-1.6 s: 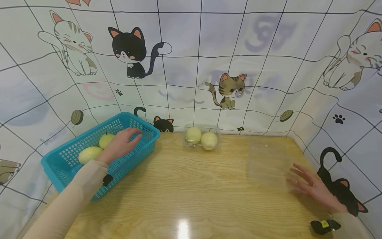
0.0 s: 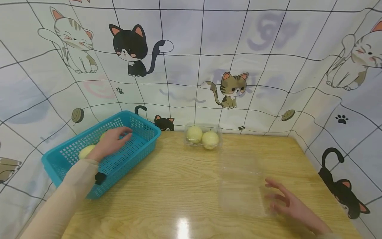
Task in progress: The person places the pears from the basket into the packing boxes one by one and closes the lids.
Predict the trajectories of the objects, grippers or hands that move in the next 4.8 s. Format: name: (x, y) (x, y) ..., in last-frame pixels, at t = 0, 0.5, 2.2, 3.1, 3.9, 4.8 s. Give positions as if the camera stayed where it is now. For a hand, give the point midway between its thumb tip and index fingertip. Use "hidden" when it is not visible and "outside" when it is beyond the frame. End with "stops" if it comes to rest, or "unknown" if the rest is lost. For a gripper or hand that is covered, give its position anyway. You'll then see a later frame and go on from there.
clear plastic clamshell box: (241, 181) (239, 187) (213, 188) (204, 184) (203, 181) (203, 180)
pale yellow pear: (89, 153) (89, 153) (90, 155) (88, 155) (93, 158) (97, 156)
left hand: (134, 134) (122, 129) (100, 150) (94, 150) (100, 153) (105, 151)
right hand: (271, 192) (267, 197) (239, 193) (230, 193) stops

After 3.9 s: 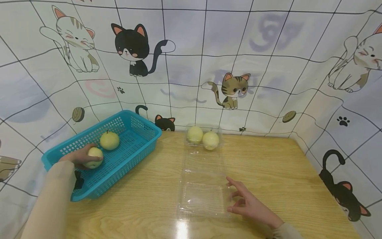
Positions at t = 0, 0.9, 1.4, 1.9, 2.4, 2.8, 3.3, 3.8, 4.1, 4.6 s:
pale yellow pear: (93, 157) (98, 155) (99, 154) (103, 151) (107, 148) (110, 146) (113, 144) (118, 144) (120, 145) (122, 144)
left hand: (100, 153) (106, 151) (107, 150) (111, 146) (117, 143) (118, 142) (122, 141) (127, 141) (128, 141) (131, 141)

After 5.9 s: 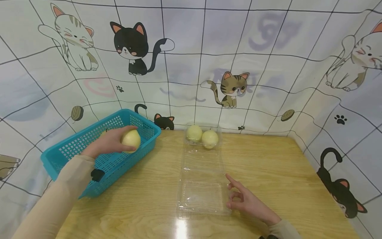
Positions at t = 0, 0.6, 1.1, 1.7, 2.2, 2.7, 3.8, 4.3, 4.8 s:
pale yellow pear: (130, 141) (137, 144) (145, 147) (152, 149) (157, 153) (161, 157) (173, 165) (177, 170) (185, 176)
left hand: (139, 139) (146, 142) (153, 145) (161, 148) (166, 153) (171, 156) (181, 166) (186, 170) (193, 176)

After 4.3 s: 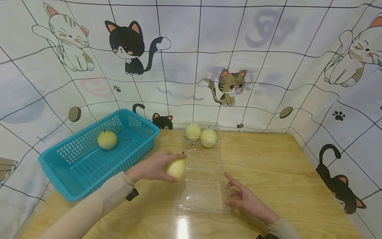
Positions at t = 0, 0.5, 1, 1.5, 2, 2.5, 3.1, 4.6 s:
pale yellow pear: (175, 169) (183, 175) (190, 180) (194, 184) (201, 190) (206, 190) (213, 192) (215, 192)
left hand: (184, 169) (192, 176) (198, 180) (202, 184) (209, 190) (214, 191) (220, 193) (222, 192)

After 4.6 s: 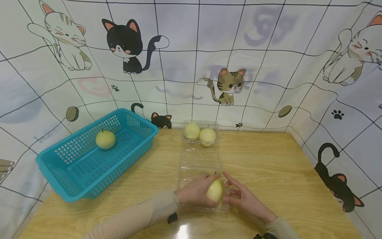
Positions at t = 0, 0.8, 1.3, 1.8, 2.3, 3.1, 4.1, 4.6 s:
left hand: (221, 191) (219, 191) (213, 190) (212, 190) (218, 191) (215, 188) (197, 168) (190, 158)

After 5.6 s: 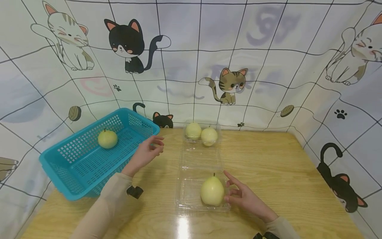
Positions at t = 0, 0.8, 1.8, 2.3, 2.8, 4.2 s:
left hand: (166, 143) (144, 130) (127, 117) (118, 116) (111, 118) (103, 131)

